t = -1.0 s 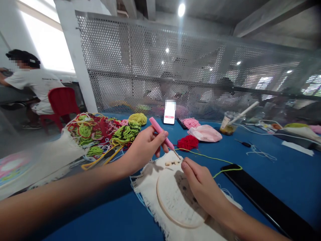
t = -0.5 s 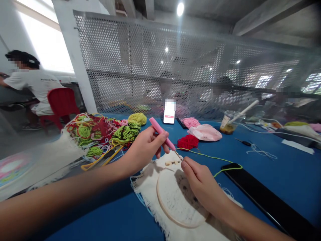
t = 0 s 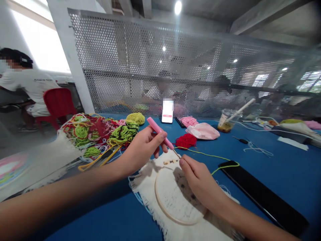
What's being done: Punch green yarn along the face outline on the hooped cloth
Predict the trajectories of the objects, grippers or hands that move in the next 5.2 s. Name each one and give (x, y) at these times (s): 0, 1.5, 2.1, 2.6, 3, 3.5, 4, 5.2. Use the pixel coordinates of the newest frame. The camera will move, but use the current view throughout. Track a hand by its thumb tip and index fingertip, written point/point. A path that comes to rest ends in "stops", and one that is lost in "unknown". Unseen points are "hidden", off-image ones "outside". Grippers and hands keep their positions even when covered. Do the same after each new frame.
pink punch needle: (160, 133) (153, 131) (167, 142) (190, 142) (203, 146) (204, 147) (200, 153) (193, 159)
green yarn strand: (219, 168) (189, 160) (190, 161) (201, 170) (199, 167) (196, 161) (173, 149) (176, 161)
left hand: (168, 133)/(168, 141) (159, 127)/(165, 138) (172, 139)/(176, 147) (196, 142)/(201, 150) (187, 162)/(188, 162) (187, 151)/(186, 153) (153, 133)/(156, 130) (171, 152)/(171, 154)
right hand: (181, 160)/(187, 174) (193, 153)/(191, 161) (192, 145)/(183, 153) (204, 138)/(198, 150) (209, 145)/(210, 155) (213, 149)/(209, 155) (209, 155)/(202, 158) (204, 163)/(198, 164)

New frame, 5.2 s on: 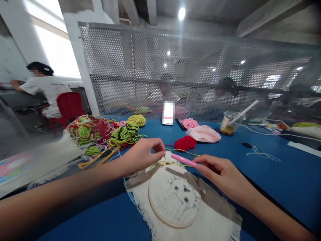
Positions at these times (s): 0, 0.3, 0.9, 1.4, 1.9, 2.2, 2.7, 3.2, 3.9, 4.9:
pink punch needle: (186, 161) (186, 162) (189, 158) (192, 154) (190, 155) (193, 152) (177, 166) (182, 177) (157, 154) (142, 155)
green yarn strand: (168, 162) (168, 162) (169, 163) (167, 162) (169, 163) (168, 162) (184, 153) (182, 163) (197, 160) (180, 152)
left hand: (164, 153)/(164, 155) (163, 154)/(167, 157) (164, 151)/(162, 155) (160, 150)/(167, 141) (164, 160)/(172, 139) (153, 155)/(166, 141) (166, 161)/(173, 154) (172, 178)/(170, 179) (151, 156)/(151, 162) (133, 157)/(136, 161)
right hand: (196, 166)/(191, 166) (196, 166)/(191, 169) (198, 161)/(194, 164) (200, 158)/(195, 160) (200, 159)/(194, 160) (204, 155)/(198, 156) (189, 167)/(187, 174) (188, 161)/(188, 167) (209, 147)/(213, 160) (233, 140)/(240, 155)

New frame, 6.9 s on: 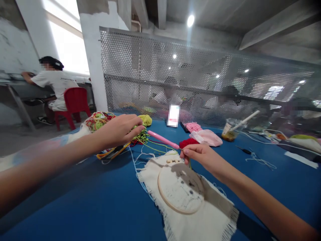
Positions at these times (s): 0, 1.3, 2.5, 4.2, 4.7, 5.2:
pink punch needle: (164, 140) (158, 157) (149, 146) (93, 89) (130, 125) (136, 163)
embroidery hoop with white cloth: (181, 187) (177, 205) (178, 177) hidden (185, 175) (184, 180)
green yarn strand: (153, 147) (166, 152) (166, 148) (144, 146) (147, 147) (136, 152)
left hand: (143, 128)/(142, 128) (167, 155)/(168, 164) (156, 146)/(159, 152) (105, 90)/(110, 95) (139, 131)/(140, 133) (151, 166)/(156, 166)
right hand: (184, 150)/(181, 160) (194, 176)/(188, 171) (186, 153)/(183, 162) unknown

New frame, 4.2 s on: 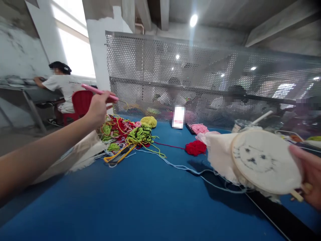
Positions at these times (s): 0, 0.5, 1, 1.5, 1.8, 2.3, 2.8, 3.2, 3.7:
pink punch needle: (100, 92) (138, 129) (145, 168) (148, 169) (156, 182) (153, 167) (153, 171) (166, 172) (154, 164)
embroidery hoop with white cloth: hidden (195, 182) (195, 187) (195, 187) (196, 187) (196, 191) (196, 192) stops
green yarn strand: (150, 149) (155, 151) (144, 157) (145, 158) (144, 163) (146, 156) (146, 159) (145, 162) (146, 154)
left hand: (112, 93)/(117, 97) (146, 134)/(148, 136) (160, 171)/(166, 172) (163, 170)/(169, 169) (170, 178)/(176, 176) (167, 171)/(173, 171) (167, 172)/(173, 170) (175, 175)/(179, 175) (167, 168)/(172, 168)

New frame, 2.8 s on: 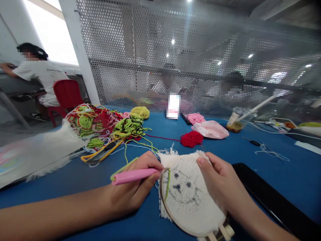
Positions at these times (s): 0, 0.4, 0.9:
pink punch needle: (136, 175) (155, 174) (138, 165)
green yarn strand: (127, 159) (127, 163) (127, 153)
left hand: (156, 174)/(164, 172) (166, 176)/(172, 176) (155, 169)/(162, 170)

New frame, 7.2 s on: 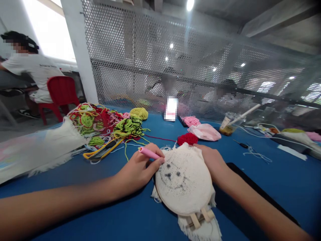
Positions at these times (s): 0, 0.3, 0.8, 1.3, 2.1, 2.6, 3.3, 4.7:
pink punch needle: (151, 155) (151, 153) (147, 154) (145, 155) (155, 164) (145, 155) (147, 166) (157, 159)
embroidery hoop with white cloth: (184, 181) (183, 181) (185, 188) (186, 189) (186, 189) (183, 184) (184, 185) (183, 188)
green yarn strand: (126, 152) (127, 151) (131, 147) (133, 144) (134, 152) (133, 145) (134, 151) (137, 149)
left hand: (163, 159)/(165, 162) (164, 158)/(165, 161) (159, 158)/(163, 161) (157, 159)/(163, 160) (166, 168)/(169, 167) (158, 157)/(164, 159) (161, 164)/(167, 162) (168, 163)/(172, 163)
right hand: (187, 154)/(186, 155) (188, 147)/(183, 155) (188, 154)/(184, 161) (189, 156)/(186, 164) (192, 154)/(190, 150) (192, 154)/(196, 165) (193, 154)/(200, 167) (192, 156)/(201, 168)

